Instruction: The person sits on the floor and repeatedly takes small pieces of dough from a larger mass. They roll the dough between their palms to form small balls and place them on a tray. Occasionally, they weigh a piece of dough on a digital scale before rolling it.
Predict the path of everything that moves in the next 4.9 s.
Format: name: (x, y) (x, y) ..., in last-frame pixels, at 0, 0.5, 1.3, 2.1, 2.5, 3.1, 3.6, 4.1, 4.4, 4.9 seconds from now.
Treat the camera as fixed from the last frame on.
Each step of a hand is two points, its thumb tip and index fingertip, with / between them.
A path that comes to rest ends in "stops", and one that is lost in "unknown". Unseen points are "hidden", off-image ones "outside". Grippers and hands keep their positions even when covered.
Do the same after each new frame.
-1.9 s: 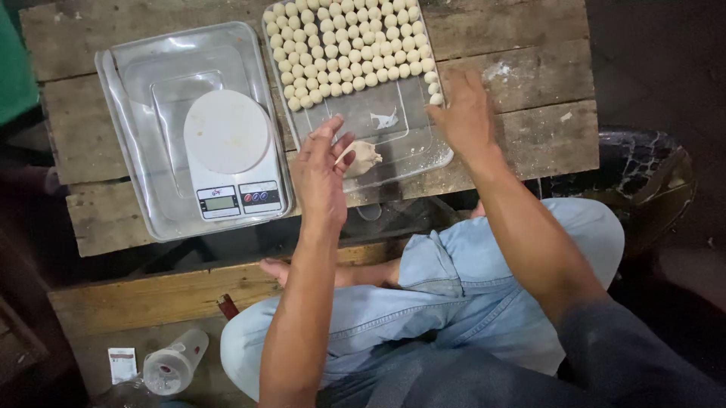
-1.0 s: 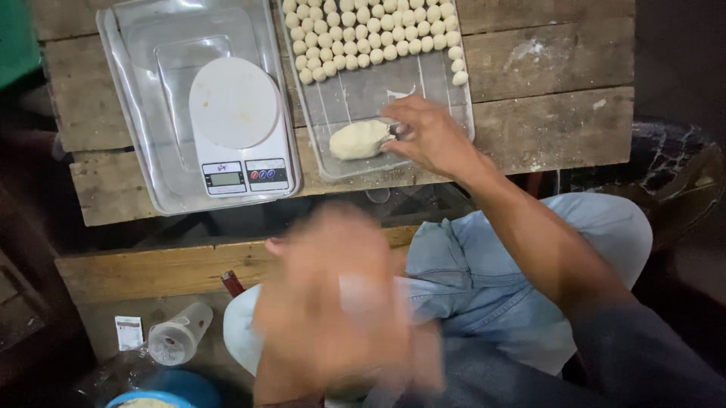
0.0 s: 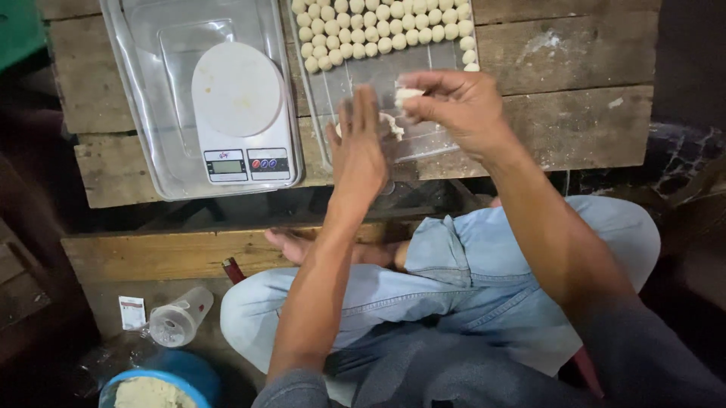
small dough ball: (407, 97) (326, 84) (256, 96) (256, 96) (256, 96) (257, 85) (393, 97) (391, 110) (386, 108) (391, 113)
left hand: (392, 130)/(368, 89) (330, 95)/(323, 80) (355, 121)/(351, 95) (395, 116)/(380, 98) (344, 100)/(347, 86) (270, 99)/(262, 87) (384, 107)/(378, 92) (379, 100)/(381, 103) (391, 105)/(388, 100) (384, 103)/(386, 102)
right hand: (404, 106)/(405, 84) (404, 94)/(401, 65) (400, 149)/(406, 128) (393, 110)/(388, 106) (390, 116)/(388, 109) (386, 123)/(388, 103) (396, 104)/(399, 86) (394, 114)/(398, 94) (388, 114)/(394, 98) (399, 113)/(403, 99)

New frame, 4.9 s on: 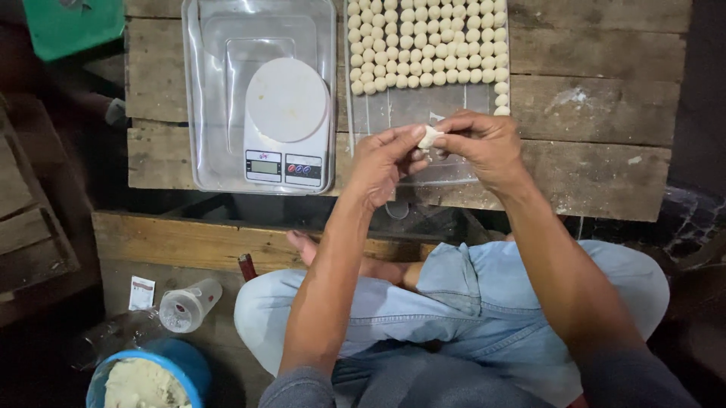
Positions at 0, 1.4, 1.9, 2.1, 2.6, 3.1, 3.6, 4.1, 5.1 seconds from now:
left hand: (421, 129)/(421, 128) (424, 124)/(423, 129) (427, 133)/(421, 114) (424, 128)/(425, 127) (419, 126)/(422, 117) (425, 122)/(428, 120) (434, 139)/(445, 131) (436, 160)/(434, 162) (411, 202)/(412, 163)
right hand: (433, 139)/(438, 128) (427, 138)/(437, 121) (428, 136)/(437, 115) (440, 135)/(448, 125) (425, 136)/(434, 120) (425, 139)/(440, 128) (438, 167)/(431, 99) (413, 189)/(423, 121) (400, 199)/(405, 125)

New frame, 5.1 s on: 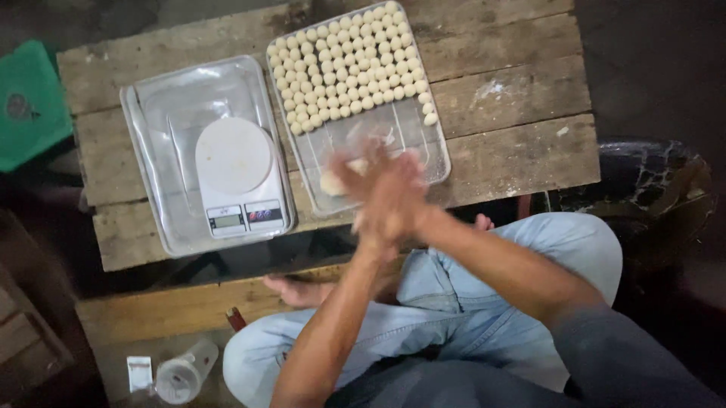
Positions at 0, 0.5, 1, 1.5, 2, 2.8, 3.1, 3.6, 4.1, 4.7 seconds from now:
small dough ball: hidden hidden (343, 163) (413, 113) (431, 128) (431, 126) (429, 127) stops
small dough ball: hidden hidden hidden hidden hidden hidden hidden hidden (369, 168) (379, 150)
left hand: (359, 221)/(350, 185) (384, 164)/(396, 155) (359, 157)/(349, 143) (346, 167)/(324, 141) (329, 167)/(329, 159) (328, 163)/(325, 155) (324, 171)/(326, 161) (351, 190)/(342, 156) (354, 181)/(355, 153) (367, 184)/(350, 145)
right hand: (344, 222)/(329, 155) (352, 193)/(342, 123) (376, 129)/(364, 121) (401, 122)/(402, 106) (429, 131)/(432, 119) (431, 128)/(433, 120) (425, 136)/(432, 117) (364, 186)/(359, 158) (366, 176)/(367, 166) (378, 155)/(380, 140)

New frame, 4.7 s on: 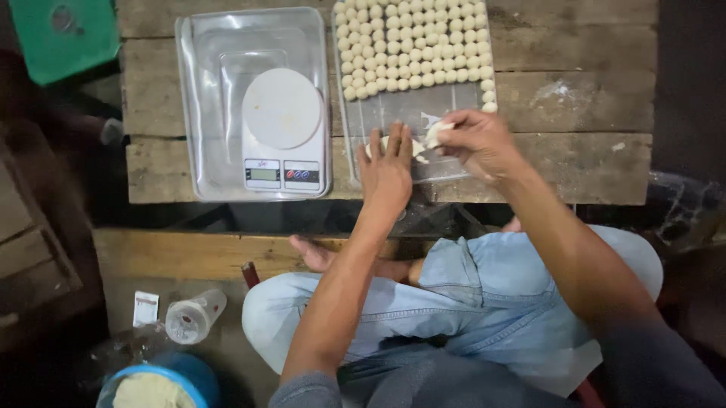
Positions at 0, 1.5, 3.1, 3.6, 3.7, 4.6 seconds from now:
small dough ball: (437, 134) (289, 113) hidden hidden (272, 110) (392, 153)
left hand: (413, 168)/(404, 125) (282, 124)/(282, 112) (326, 107)/(306, 82) (276, 116)/(268, 101) (274, 118)/(270, 104) (401, 157)/(395, 144)
right hand: (436, 138)/(440, 124) (432, 124)/(430, 114) (416, 154)/(413, 130) (411, 170)/(417, 144) (419, 165)/(418, 145) (422, 157)/(427, 153)

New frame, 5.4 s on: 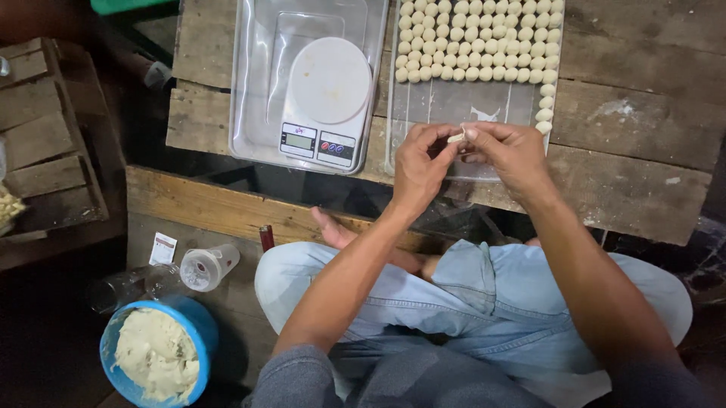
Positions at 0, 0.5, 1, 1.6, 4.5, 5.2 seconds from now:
small dough ball: (458, 137) (441, 131) (247, 84) (451, 136) hidden (451, 155)
left hand: (459, 138)/(455, 126) (446, 134)/(439, 121) (252, 86)/(240, 82) (452, 137)/(443, 132) (463, 156)/(478, 142) (472, 154)/(455, 121)
right hand: (473, 132)/(469, 126) (475, 128)/(474, 106) (476, 126)/(476, 107) (452, 152)/(457, 126) (422, 180)/(424, 129) (455, 164)/(453, 140)

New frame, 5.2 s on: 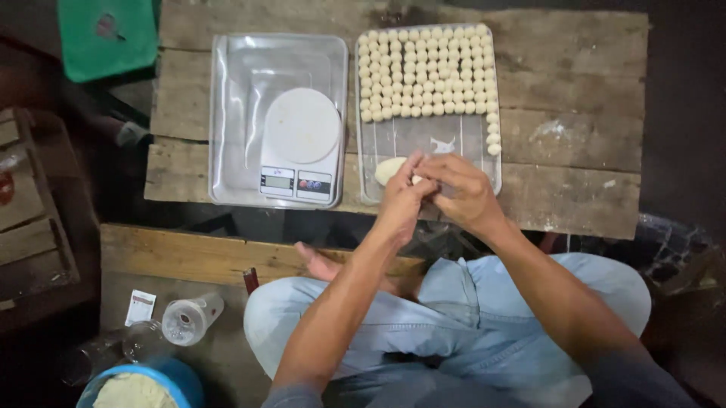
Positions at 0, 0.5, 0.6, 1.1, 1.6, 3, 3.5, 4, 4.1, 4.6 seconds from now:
small dough ball: (417, 179) (522, 148) (530, 148) (498, 163) (504, 159) stops
small dough piece: hidden hidden hidden hidden hidden (430, 170) (431, 162) (412, 146) (381, 131) (314, 125)
left hand: (437, 177)/(418, 151) (384, 143)/(382, 135) (381, 143)/(378, 135) (391, 145)/(387, 137) (398, 166)/(391, 148) (409, 180)/(421, 155) (418, 182)/(417, 147) (405, 149)/(406, 140) (379, 139)/(377, 134) (300, 132)/(289, 115)
right hand: (423, 188)/(418, 167) (515, 153)/(521, 136) (519, 154)/(529, 133) (495, 166)/(495, 152) (481, 170)/(486, 153) (420, 174)/(424, 163) (435, 167)/(438, 155) (466, 137)/(442, 123) (463, 134)/(450, 123) (437, 150)/(436, 141)

